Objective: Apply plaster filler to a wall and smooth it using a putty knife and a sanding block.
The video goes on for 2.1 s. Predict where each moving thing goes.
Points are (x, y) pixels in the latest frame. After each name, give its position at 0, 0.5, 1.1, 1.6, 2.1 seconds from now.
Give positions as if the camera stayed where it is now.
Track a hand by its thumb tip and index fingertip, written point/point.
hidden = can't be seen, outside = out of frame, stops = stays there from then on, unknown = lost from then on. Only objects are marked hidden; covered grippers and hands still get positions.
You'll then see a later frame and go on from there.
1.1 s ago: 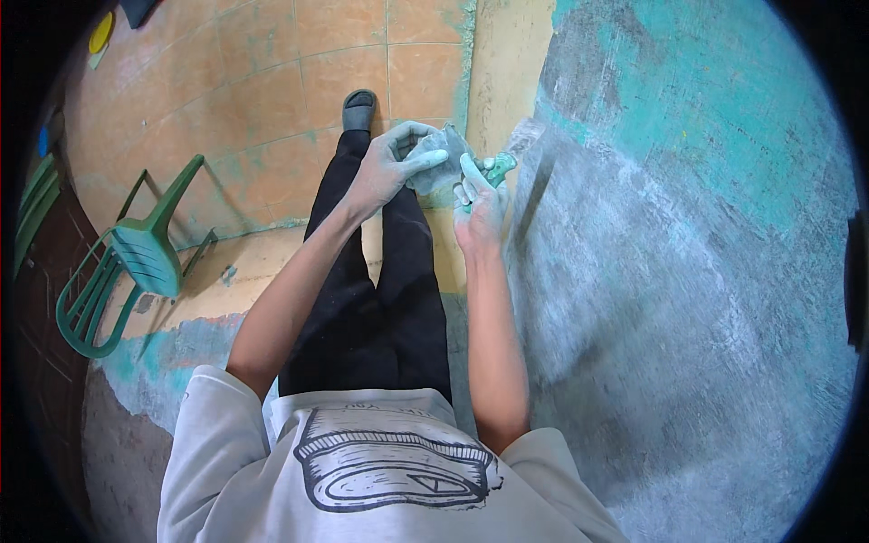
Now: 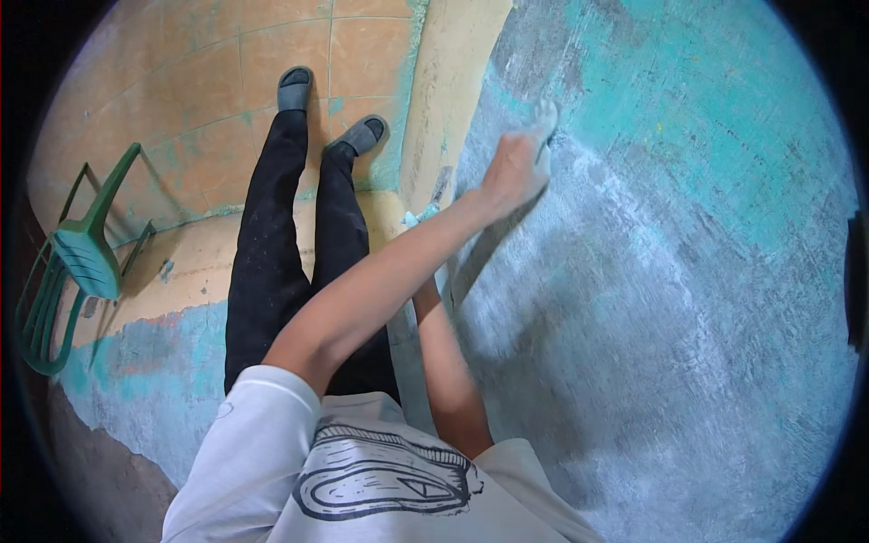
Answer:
gray sandpaper piece: (547, 122) (527, 163) (509, 125) (498, 110) (511, 118)
putty knife with green handle: (433, 205) (416, 212) (418, 210) (419, 207) (421, 204)
left hand: (542, 149)/(556, 112) (516, 194)/(527, 161) (502, 163)/(507, 124) (495, 150)/(496, 110) (508, 162)/(510, 116)
right hand: (400, 233)/(417, 216) (399, 223)/(398, 217) (391, 239)/(412, 219) (394, 234)/(403, 226) (403, 234)/(418, 222)

